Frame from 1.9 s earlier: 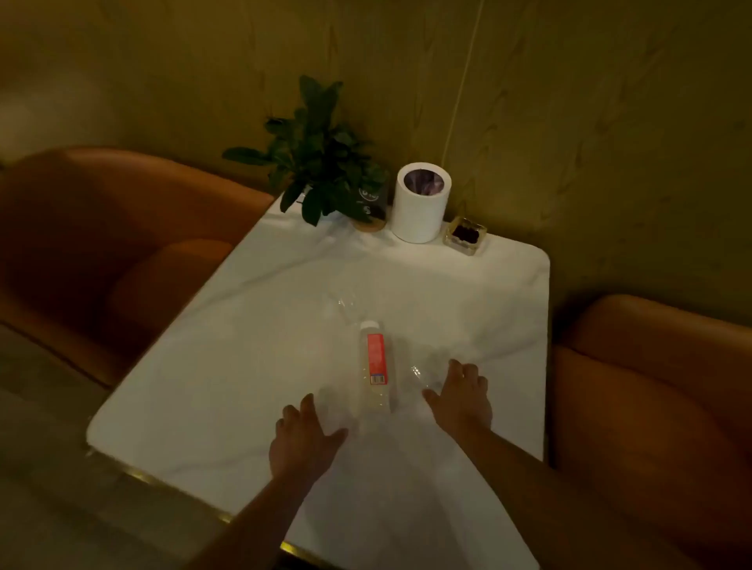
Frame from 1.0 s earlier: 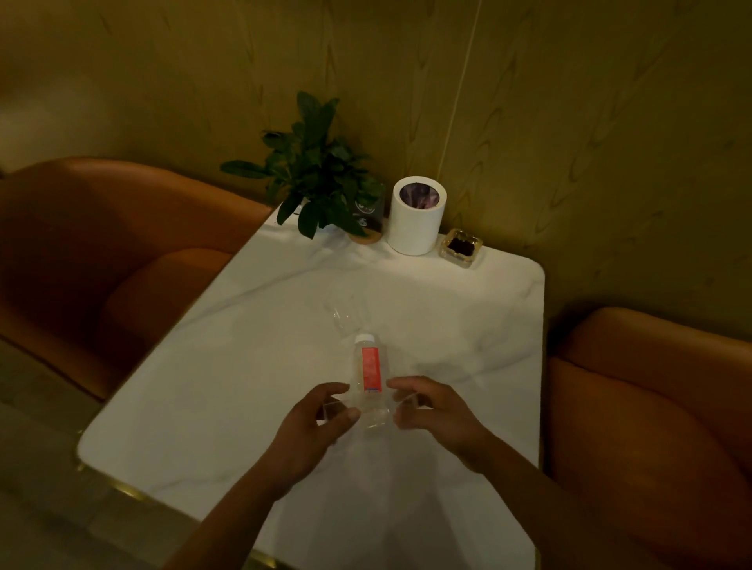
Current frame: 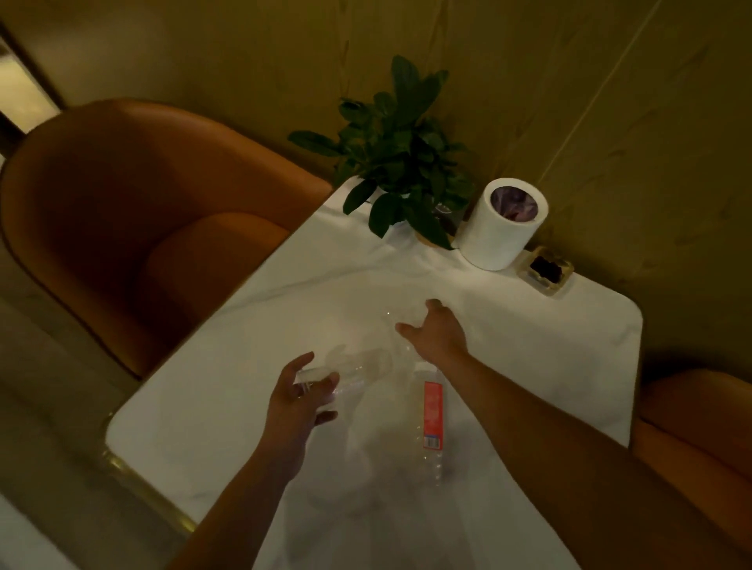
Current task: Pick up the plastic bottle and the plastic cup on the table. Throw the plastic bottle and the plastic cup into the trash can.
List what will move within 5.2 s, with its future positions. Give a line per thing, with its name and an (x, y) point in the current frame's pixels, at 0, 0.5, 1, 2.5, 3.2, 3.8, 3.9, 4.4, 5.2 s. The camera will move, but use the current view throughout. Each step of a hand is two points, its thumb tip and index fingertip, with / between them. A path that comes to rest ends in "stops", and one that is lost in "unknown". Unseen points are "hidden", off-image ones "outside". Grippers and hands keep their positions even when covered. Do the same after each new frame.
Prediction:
clear plastic bottle with red label: (430, 424) (430, 424) (430, 424) (427, 408) (429, 515) outside outside outside outside
clear plastic cup: (329, 375) (312, 371) (342, 394) (331, 433) outside outside outside outside outside
clear plastic cup: (367, 365) (350, 360) hidden hidden hidden hidden hidden hidden hidden
clear plastic cup: (405, 321) (408, 335) (401, 384) hidden hidden hidden hidden hidden hidden
left hand: (337, 379)/(318, 354) (321, 373)/(301, 350) (342, 388)/(339, 361) (337, 450)/(310, 406) outside outside outside outside outside
right hand: (392, 327)/(427, 308) (397, 349)/(404, 321) (397, 412)/(398, 364) (418, 442)/(446, 416) outside/(450, 549) outside outside outside outside

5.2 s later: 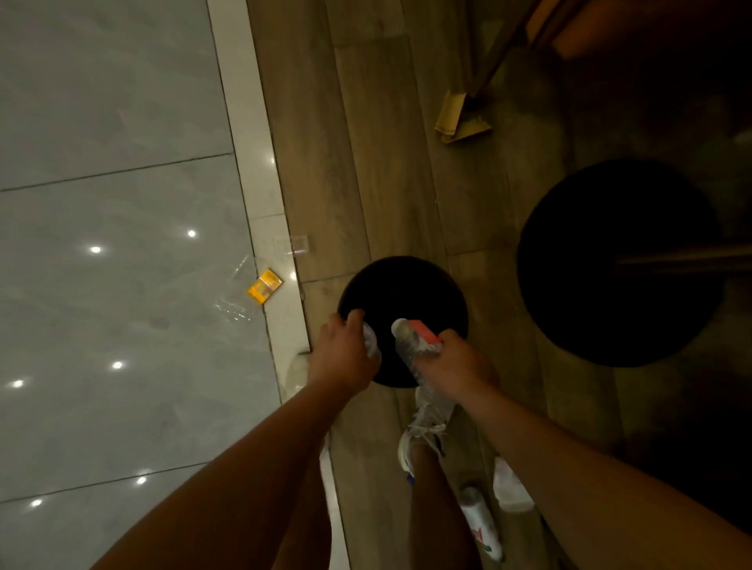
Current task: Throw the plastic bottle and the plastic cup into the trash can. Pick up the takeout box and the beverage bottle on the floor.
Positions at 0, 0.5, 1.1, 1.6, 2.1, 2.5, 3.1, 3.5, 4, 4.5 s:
clear plastic bottle with red label: (421, 353) (405, 337) (394, 321) stops
white paper takeout box: (512, 487) (512, 487) (512, 487) (512, 487) (512, 487) (512, 487) (512, 487) (512, 487) (512, 476) (489, 517)
white beverage bottle with green cap: (481, 523) (481, 523) (481, 523) (481, 523) (481, 523) (481, 523) (481, 523) (481, 523) (477, 530) outside
left hand: (380, 353)/(361, 310) (376, 361)/(368, 327) (361, 412)/(355, 367) outside/(389, 477) outside outside outside (503, 501)/(541, 497) (503, 475)/(536, 459) (483, 520)/(485, 502)
right hand: (415, 346)/(435, 349) (411, 361)/(423, 353) (444, 417)/(448, 418) outside outside outside outside (471, 554)/(510, 553) (468, 530)/(490, 525) outside

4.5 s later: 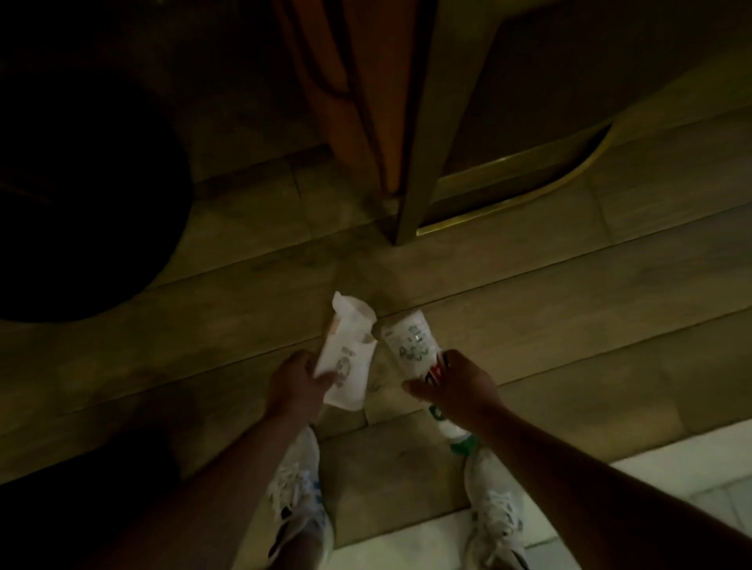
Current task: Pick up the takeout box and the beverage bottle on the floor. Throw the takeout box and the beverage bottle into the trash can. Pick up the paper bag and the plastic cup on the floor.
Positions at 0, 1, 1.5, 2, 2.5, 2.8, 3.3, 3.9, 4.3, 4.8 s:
white paper takeout box: (348, 354) hidden hidden hidden outside outside outside outside stops
white beverage bottle with green cap: (430, 376) hidden hidden hidden outside (11, 531) (47, 524) (55, 533) stops

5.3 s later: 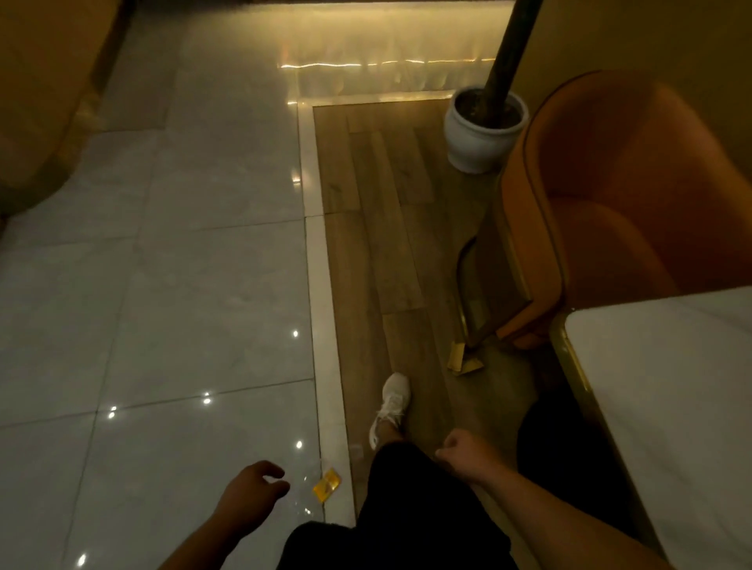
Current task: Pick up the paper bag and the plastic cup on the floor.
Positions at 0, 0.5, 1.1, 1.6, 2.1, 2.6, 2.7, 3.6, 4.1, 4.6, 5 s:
brown paper bag: (456, 357) (456, 357) (456, 357) (456, 357) (456, 357) (445, 349) (446, 346) (434, 423) (413, 406) (382, 441) (396, 435)
brown paper bag: (471, 365) (471, 365) (471, 365) (471, 365) (471, 365) (466, 366) (462, 369) (426, 420) (408, 418) (375, 453) (388, 445)
left hand: (288, 483)/(284, 476) (349, 282)/(350, 282) (371, 220)/(369, 219) (403, 290)/(408, 295) (446, 354)/(466, 356) (441, 343)/(451, 346) (439, 342)/(450, 344) (426, 421)/(429, 429) (420, 415)/(415, 422) (377, 454)/(376, 462) (392, 450)/(392, 458)
right hand: (436, 445)/(442, 446) (431, 313)/(434, 318) (407, 314)/(405, 312) (384, 338)/(383, 344) (439, 378)/(443, 385) (461, 372)/(463, 376) (461, 376)/(464, 379) (416, 421)/(416, 422) (403, 414)/(404, 419) (373, 440)/(378, 448) (352, 461)/(353, 470)

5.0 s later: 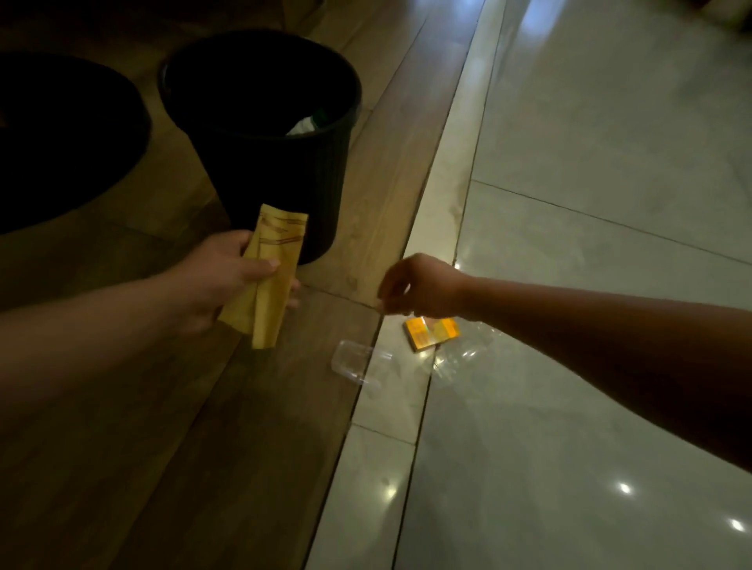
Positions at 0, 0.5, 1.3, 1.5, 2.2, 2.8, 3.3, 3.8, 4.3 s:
brown paper bag: (243, 296) (244, 288) (288, 298) (288, 294) (303, 288) (267, 261) (269, 245) (283, 258) (291, 273)
brown paper bag: (276, 276) (255, 303) (301, 303) (304, 297) (320, 292) (282, 264) (285, 248) (300, 264) (307, 277)
clear plastic cup: (361, 364) (361, 361) (348, 301) (349, 302) (359, 297) (332, 252) (336, 232) (351, 259) (356, 278)
clear plastic cup: hidden (500, 314) (500, 314) (500, 314) (488, 304) (412, 213) (390, 214) hidden hidden
left hand: (274, 265)/(284, 250) (259, 309)/(267, 297) (342, 271)/(335, 292) (342, 276)/(335, 280) (353, 282)/(347, 273) (316, 243)/(311, 239) (323, 225)/(321, 221) (340, 250)/(336, 237) (343, 268)/(339, 255)
right hand: (378, 310)/(382, 300) (369, 375)/(368, 341) (347, 300)/(345, 277) (397, 256)/(402, 261) (485, 314)/(507, 299) (401, 234)/(407, 216) (398, 201)/(375, 223) (404, 235)/(385, 254) (481, 378)/(444, 339)

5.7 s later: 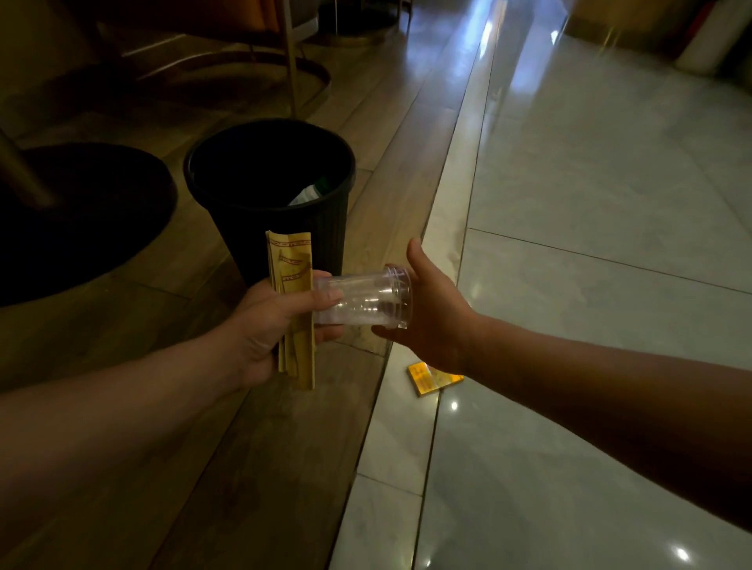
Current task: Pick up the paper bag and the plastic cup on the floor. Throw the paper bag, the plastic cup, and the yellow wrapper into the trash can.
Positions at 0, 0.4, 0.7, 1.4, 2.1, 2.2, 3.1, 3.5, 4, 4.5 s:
brown paper bag: (287, 303) (289, 316) (278, 313) (284, 344) (301, 337) (299, 348) hidden hidden hidden outside
brown paper bag: (298, 309) (300, 325) (287, 320) (291, 347) (309, 338) (308, 351) hidden hidden hidden outside
clear plastic cup: (358, 300) (355, 316) (345, 324) (337, 355) (346, 358) (346, 372) hidden hidden hidden outside
yellow wrapper pack: (435, 375) (435, 375) (435, 375) (430, 376) (428, 357) (421, 378) hidden hidden outside outside
left hand: (337, 298)/(336, 279) (340, 326)/(334, 296) (325, 329)/(321, 300) (327, 356)/(317, 335) (336, 365)/(322, 344) (338, 374)/(320, 354) unknown
right hand: (410, 243)/(375, 271) (391, 259)/(356, 292) (404, 308)/(409, 310) (453, 391)/(432, 348) (430, 385)/(443, 365) (422, 407)/(437, 388) unknown

